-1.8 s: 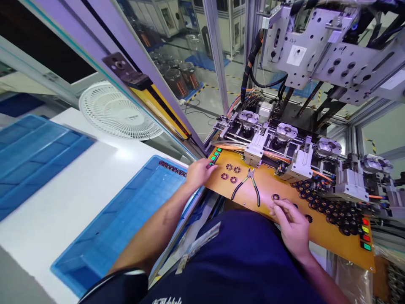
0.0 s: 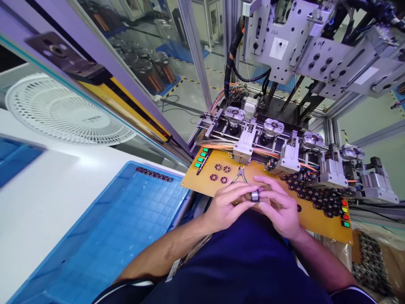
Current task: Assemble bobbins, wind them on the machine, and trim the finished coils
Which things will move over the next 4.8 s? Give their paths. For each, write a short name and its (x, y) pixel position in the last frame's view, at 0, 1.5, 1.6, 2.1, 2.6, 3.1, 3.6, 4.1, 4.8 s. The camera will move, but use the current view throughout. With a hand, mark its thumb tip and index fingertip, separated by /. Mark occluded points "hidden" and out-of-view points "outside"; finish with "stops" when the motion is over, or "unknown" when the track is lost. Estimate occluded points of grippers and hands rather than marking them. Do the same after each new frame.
black ring-shaped bobbin: (255, 196) (235, 110) stops
black ring-shaped bobbin: (276, 195) (276, 195) (276, 195) (276, 195) (276, 195) (276, 195) (279, 197) (260, 192) (252, 182)
left hand: (253, 203)/(260, 189) (217, 176)/(211, 163) (218, 176)/(210, 163) (218, 175)/(210, 163) (223, 140)/(223, 126) (238, 125)/(238, 114) (246, 151)/(247, 130) (259, 199)/(266, 187) (252, 188)/(254, 175)
right hand: (259, 203)/(255, 199) (237, 111)/(235, 114) (237, 111)/(235, 114) (245, 116)/(235, 118) (275, 139)/(260, 122) (304, 206)/(299, 195) (279, 201)/(274, 197) (265, 201)/(261, 197) (256, 187)/(252, 187)

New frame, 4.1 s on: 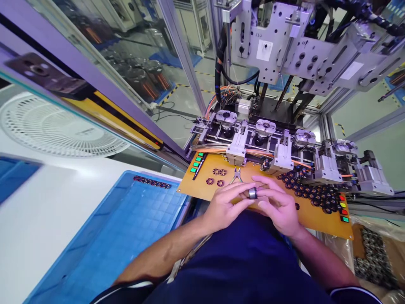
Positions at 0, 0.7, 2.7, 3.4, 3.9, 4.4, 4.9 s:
black ring-shaped bobbin: (252, 193) (244, 184) (265, 124) stops
black ring-shaped bobbin: (282, 198) (282, 198) (282, 198) (282, 198) (282, 198) (276, 193) (252, 187)
left hand: (252, 201)/(258, 187) (245, 190)/(246, 177) (210, 179)/(203, 168) (244, 151)/(246, 135) (266, 142)/(269, 127) (251, 194)/(255, 182) (250, 193)/(255, 178)
right hand: (258, 202)/(253, 198) (248, 189)/(243, 189) (273, 129)/(264, 130) (290, 185)/(287, 171) (288, 205)/(283, 198) (277, 197)/(273, 196) (254, 192)/(250, 192)

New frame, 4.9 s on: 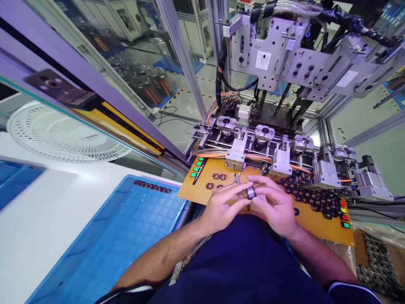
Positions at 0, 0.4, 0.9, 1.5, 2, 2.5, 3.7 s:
black ring-shaped bobbin: (251, 193) (309, 141) stops
black ring-shaped bobbin: (296, 211) (296, 211) (296, 211) (296, 211) (296, 211) (296, 213) (263, 196)
left hand: (250, 199)/(255, 184) (215, 184)/(205, 169) (210, 184)/(201, 173) (211, 184)/(202, 173) (210, 185)/(198, 173) (229, 191)/(228, 181) (260, 200)/(266, 192)
right hand: (254, 198)/(250, 198) (306, 147)/(303, 147) (311, 143)/(306, 143) (318, 153)/(304, 146) (322, 156)/(313, 145) (297, 220)/(293, 214) (267, 201)/(263, 200)

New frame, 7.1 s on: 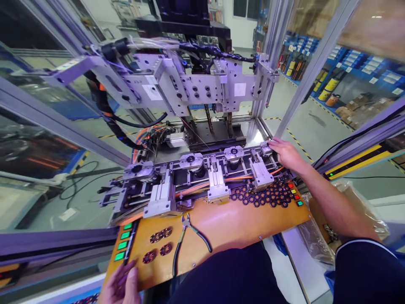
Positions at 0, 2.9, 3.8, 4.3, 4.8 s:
red wire-wound coil: (149, 257) (149, 257) outside outside outside
right hand: (277, 152)/(267, 147) (296, 190)/(298, 191) (304, 226)/(304, 215) outside outside

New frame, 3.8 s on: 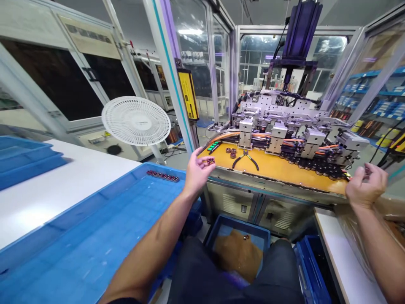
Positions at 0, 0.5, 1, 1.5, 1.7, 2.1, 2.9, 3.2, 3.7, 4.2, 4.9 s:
red wire-wound coil: (208, 161) (234, 237) (238, 237) (238, 235) (238, 237) (243, 242) (250, 251) (247, 254) (252, 267) (250, 262) (251, 266)
left hand: (217, 164)/(204, 148) (236, 248)/(225, 209) (240, 247)/(228, 209) (242, 248)/(228, 211) (241, 249)/(228, 211) (243, 250)/(243, 231) (250, 257)/(252, 240) (247, 260)/(250, 243) (251, 271)/(256, 257) (249, 269)/(252, 250) (249, 277)/(254, 253)
right hand: (354, 168)/(355, 162) (251, 239)/(248, 247) (256, 276)/(254, 271) (246, 239)/(249, 247) (249, 245)/(250, 246) (254, 240)/(253, 246) (257, 246)/(260, 258) (260, 251)/(267, 259) (260, 255)/(259, 248) (252, 248)/(259, 254) (258, 257)/(260, 270)

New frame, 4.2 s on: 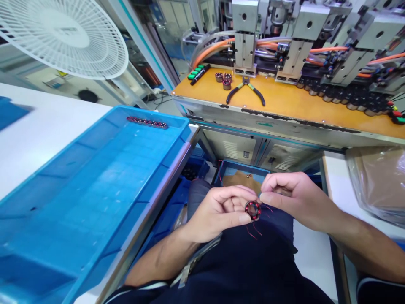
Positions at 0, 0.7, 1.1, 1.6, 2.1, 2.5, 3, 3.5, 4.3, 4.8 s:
red wire-wound coil: (253, 210) (253, 215) (254, 217) (253, 215) (252, 209) (257, 206) (257, 208) (251, 199) (254, 197) (253, 200)
left hand: (251, 221)/(255, 202) (252, 231)/(258, 205) (255, 237)/(260, 210) (248, 230)/(260, 210) (252, 227)/(261, 205) (254, 223)/(260, 196) (245, 240)/(238, 221) (248, 214)/(254, 198) (246, 231)/(240, 207) (250, 214)/(254, 201)
right hand: (255, 200)/(265, 205) (263, 211)/(266, 222) (266, 219)/(270, 230) (266, 221)/(263, 214) (265, 213)/(262, 213) (268, 206)/(266, 212) (274, 205)/(270, 209) (263, 202)/(261, 207) (271, 197)/(267, 199) (270, 204)/(264, 208)

